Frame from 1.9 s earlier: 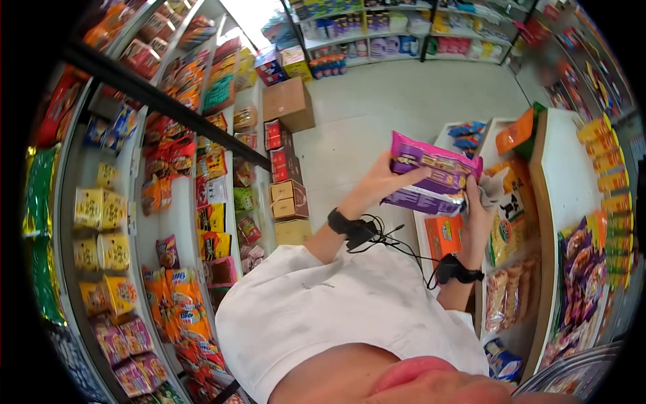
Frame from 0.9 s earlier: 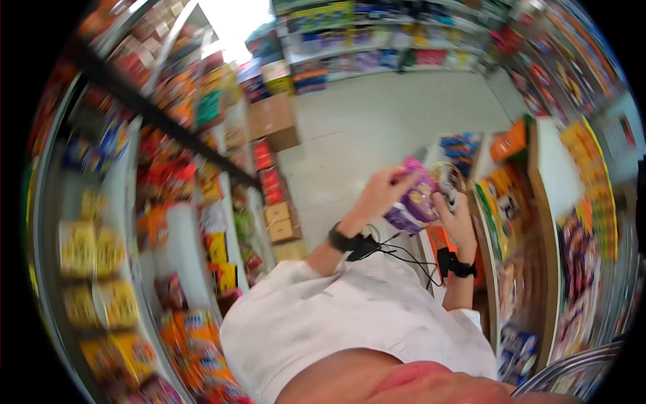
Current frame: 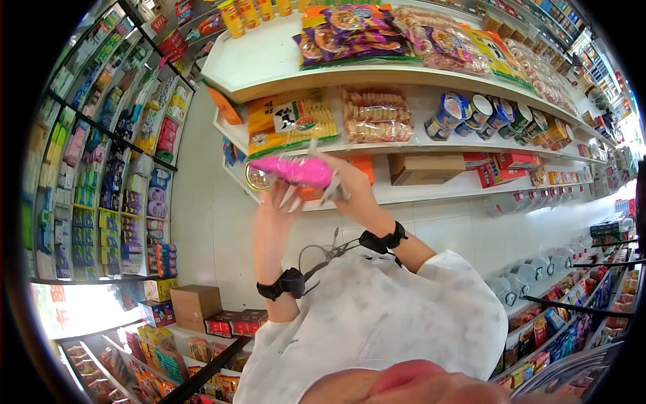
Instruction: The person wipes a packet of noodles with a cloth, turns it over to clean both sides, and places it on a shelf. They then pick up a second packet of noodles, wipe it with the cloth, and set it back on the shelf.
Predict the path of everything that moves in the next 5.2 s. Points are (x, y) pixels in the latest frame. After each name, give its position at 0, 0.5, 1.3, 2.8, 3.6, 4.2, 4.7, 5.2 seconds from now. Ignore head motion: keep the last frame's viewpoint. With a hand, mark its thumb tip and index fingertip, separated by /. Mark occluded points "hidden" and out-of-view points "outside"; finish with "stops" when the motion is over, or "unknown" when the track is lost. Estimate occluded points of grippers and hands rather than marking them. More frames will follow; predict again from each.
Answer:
purple noodle packet: (293, 172) (391, 124) (408, 107) (476, 33) (472, 28) hidden hidden hidden
grey cleaning cloth: (329, 180) (396, 148) (447, 120) (489, 36) (487, 46) (422, 57) (210, 254) (191, 333)
left hand: (265, 191)/(275, 179) (367, 128)/(368, 124) (400, 122)/(395, 109) (461, 37)/(444, 21) (452, 45)/(444, 37) (229, 307)/(233, 293) outside/(248, 401) outside
right hand: (320, 194)/(316, 165) (401, 174)/(394, 135) (434, 109)/(437, 105) (487, 36)/(488, 32) (488, 45)/(485, 42) (427, 69)/(444, 42) (192, 235)/(192, 250) (179, 328)/(184, 335)

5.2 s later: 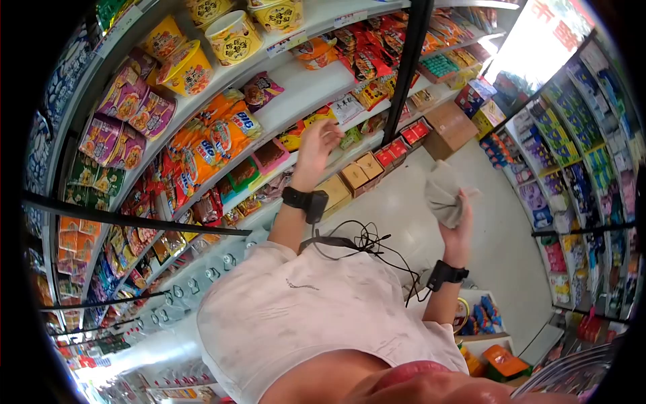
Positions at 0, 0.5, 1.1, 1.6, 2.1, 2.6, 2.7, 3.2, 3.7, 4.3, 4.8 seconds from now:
purple noodle packet: (261, 90) (261, 90) (272, 87) (281, 85) (300, 84) (344, 93) (352, 95) (417, 141) (474, 195) (512, 213) (497, 203)
grey cleaning cloth: (445, 193) (321, 97) (282, 88) (301, 75) (337, 67) (385, 107) (388, 110) (468, 164) (491, 230) (516, 270) (506, 255)
left hand: (323, 121)/(332, 122) (275, 99)/(273, 100) (270, 89)/(255, 90) (284, 81)/(280, 87) (280, 80)/(291, 83) (321, 85)/(328, 84) (330, 87)/(338, 84) (392, 114)/(403, 111) (450, 156)/(453, 153) (493, 196)/(496, 190) (486, 190)/(487, 181)
right hand: (461, 191)/(452, 183) (324, 87)/(319, 88) (276, 76)/(280, 82) (294, 83)/(299, 82) (327, 75)/(325, 69) (384, 92)/(380, 96) (388, 94)/(391, 96) (460, 146)/(462, 148) (491, 219)/(487, 215) (527, 259)/(521, 247) (512, 243)/(512, 234)

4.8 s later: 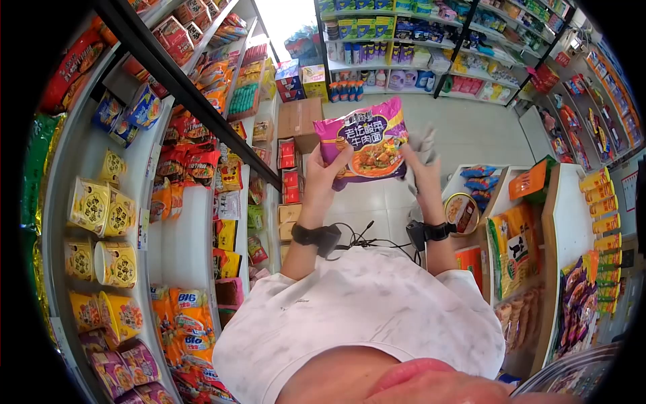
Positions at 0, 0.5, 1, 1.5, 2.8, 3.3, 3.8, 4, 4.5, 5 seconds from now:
purple noodle packet: (363, 142) (376, 139) (337, 171) (405, 174) (478, 230) (476, 235) (474, 232) (460, 225) (468, 240) (499, 289)
grey cleaning cloth: (420, 155) (406, 171) (337, 178) (446, 208) (524, 248) (509, 235) (516, 254) (497, 228) (483, 292) (496, 351)
left hand: (346, 148)/(341, 139) (334, 156)/(333, 147) (320, 161)/(336, 158) (384, 160)/(396, 158) (487, 206)/(488, 213) (495, 228)/(488, 235) (479, 217)/(487, 225) (467, 215)/(478, 221) (456, 214)/(467, 222) (504, 302)/(505, 285)
right hand: (411, 144)/(405, 137) (374, 159)/(380, 145) (328, 192)/(348, 155) (446, 187)/(436, 187) (529, 239)/(523, 231) (504, 242)/(516, 233) (508, 258)/(519, 247) (476, 241)/(496, 227) (497, 278)/(498, 265) (511, 358)/(514, 334)

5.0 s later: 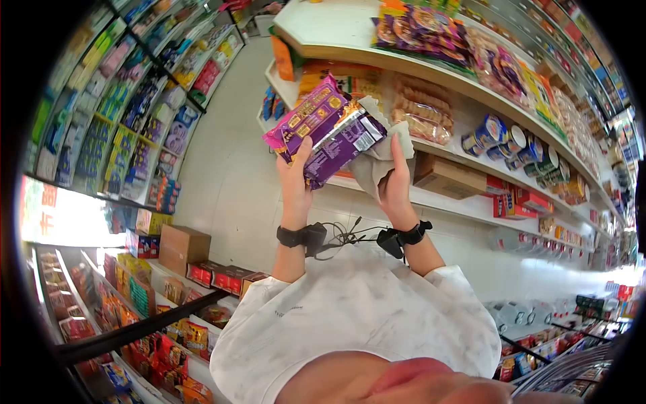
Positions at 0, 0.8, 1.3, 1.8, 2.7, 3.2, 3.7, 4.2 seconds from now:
purple noodle packet: (325, 131) (449, 116) (452, 110) (495, 123) (538, 101) stops
grey cleaning cloth: (382, 154) (472, 139) (504, 109) (536, 137) (526, 102) (489, 89) (473, 87) (471, 87)
left hand: (308, 139)/(299, 130) (457, 110)/(468, 117) (453, 85)/(460, 93) (501, 110)/(498, 106) (529, 106)/(525, 95) (486, 82)/(490, 76) (470, 79)/(473, 72) (469, 82)/(473, 74)
right hand: (398, 135)/(370, 125) (466, 156)/(473, 131) (498, 111)/(494, 107) (527, 125)/(526, 126) (525, 116)/(527, 103) (601, 165)/(597, 151) (601, 155)/(597, 145) (600, 153)/(598, 147)

